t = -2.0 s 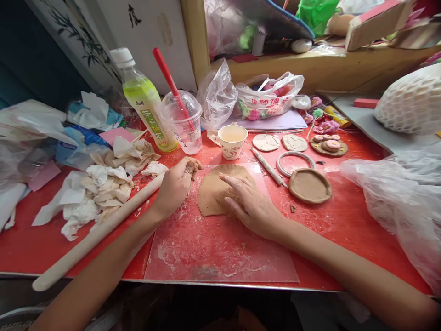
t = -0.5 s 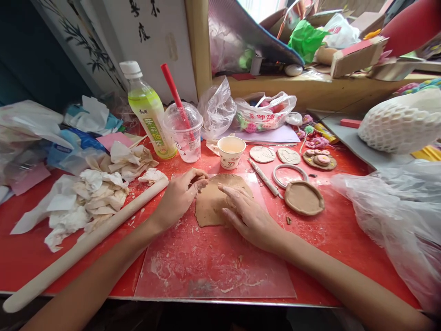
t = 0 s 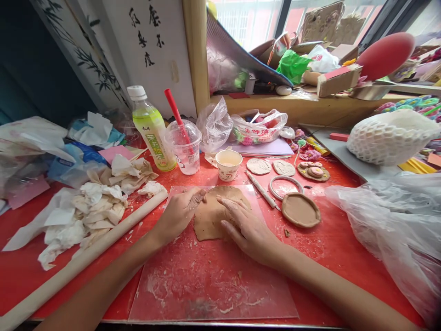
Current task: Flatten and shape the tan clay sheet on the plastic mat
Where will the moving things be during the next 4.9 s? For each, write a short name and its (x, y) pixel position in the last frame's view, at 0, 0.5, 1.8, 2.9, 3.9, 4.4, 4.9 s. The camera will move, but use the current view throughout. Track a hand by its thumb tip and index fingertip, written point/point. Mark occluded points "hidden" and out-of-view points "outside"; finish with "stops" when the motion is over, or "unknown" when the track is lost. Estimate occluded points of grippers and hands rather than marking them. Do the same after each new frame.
left hand: (205, 192)/(207, 204) (203, 193)/(207, 202) (207, 203)/(208, 200) (203, 201)/(215, 198) (206, 202)/(211, 197) (209, 200)/(204, 209) (211, 209)/(203, 211)

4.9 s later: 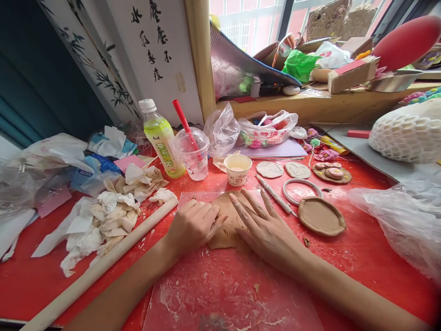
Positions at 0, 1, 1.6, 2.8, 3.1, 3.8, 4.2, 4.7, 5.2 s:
left hand: (222, 216)/(214, 218) (225, 222)/(216, 225) (217, 212)/(217, 213) (215, 211)/(219, 204) (205, 204)/(215, 193) (214, 210)/(215, 203) (211, 212)/(225, 203) (220, 216)/(223, 208) (217, 212)/(223, 203)
right hand: (244, 226)/(230, 201) (240, 233)/(237, 206) (236, 233)/(235, 203) (248, 198)/(253, 176) (249, 199)/(252, 178) (247, 201)/(248, 181) (247, 202)/(248, 181) (248, 203)/(248, 185) (247, 203)/(248, 185)

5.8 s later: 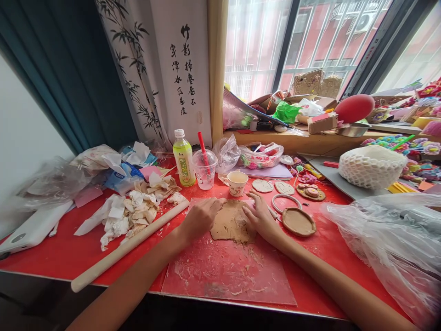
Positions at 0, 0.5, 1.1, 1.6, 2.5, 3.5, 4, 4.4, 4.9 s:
left hand: (220, 208)/(224, 203) (223, 211)/(219, 212) (222, 210)/(221, 208) (220, 209)/(224, 205) (220, 208)/(218, 206) (224, 212)/(219, 210) (223, 211)/(224, 205) (228, 216)/(221, 214) (228, 215)/(225, 211)

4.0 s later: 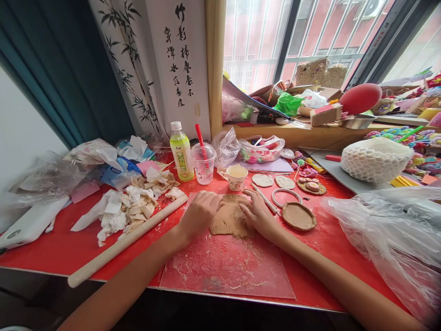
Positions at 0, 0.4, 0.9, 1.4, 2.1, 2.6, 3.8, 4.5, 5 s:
left hand: (222, 206)/(222, 200) (227, 211)/(219, 209) (226, 210)/(224, 206) (227, 212)/(232, 198) (232, 219)/(220, 213) (228, 212)/(220, 211) (229, 217)/(228, 214) (226, 218)/(227, 218) (225, 218)/(228, 215)
right hand: (242, 205)/(241, 192) (242, 206)/(241, 192) (242, 205)/(240, 193) (242, 206)/(241, 193) (242, 205)/(240, 192) (242, 205)/(240, 192) (231, 216)/(226, 221) (232, 217)/(225, 224) (232, 215)/(230, 227)

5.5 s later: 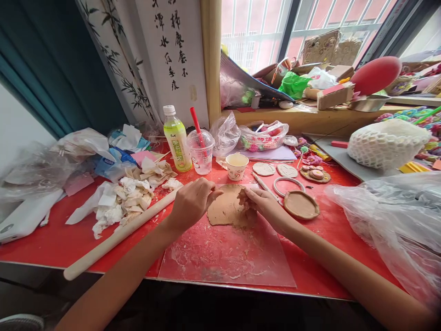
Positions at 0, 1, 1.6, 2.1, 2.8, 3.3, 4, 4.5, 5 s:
left hand: (219, 192)/(213, 191) (225, 198)/(218, 197) (233, 219)/(222, 215) (234, 221)/(227, 214) (230, 209)/(229, 206) (229, 211)/(228, 209) (230, 213)/(224, 211) (232, 215)/(227, 214) (232, 215)/(228, 211)
right hand: (245, 188)/(239, 199) (238, 196)/(233, 195) (229, 208)/(236, 225) (232, 210)/(240, 226) (238, 205)/(236, 217) (232, 205)/(232, 218) (231, 208)/(235, 220) (232, 209)/(239, 220) (233, 210)/(233, 219)

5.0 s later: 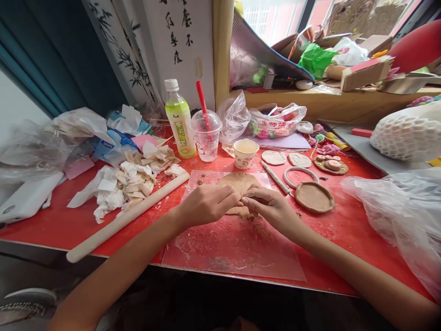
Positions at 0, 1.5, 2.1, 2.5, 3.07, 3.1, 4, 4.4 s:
left hand: (240, 205)/(237, 201) (224, 176)/(210, 181) (221, 172)/(213, 173) (220, 173)/(212, 174) (216, 169)/(215, 167) (216, 169)/(215, 168) (221, 176)/(213, 176) (219, 173)/(221, 171)
right hand: (242, 200)/(241, 209) (266, 177)/(267, 173) (272, 171)/(273, 177) (269, 174)/(269, 178) (265, 176)/(267, 180) stops

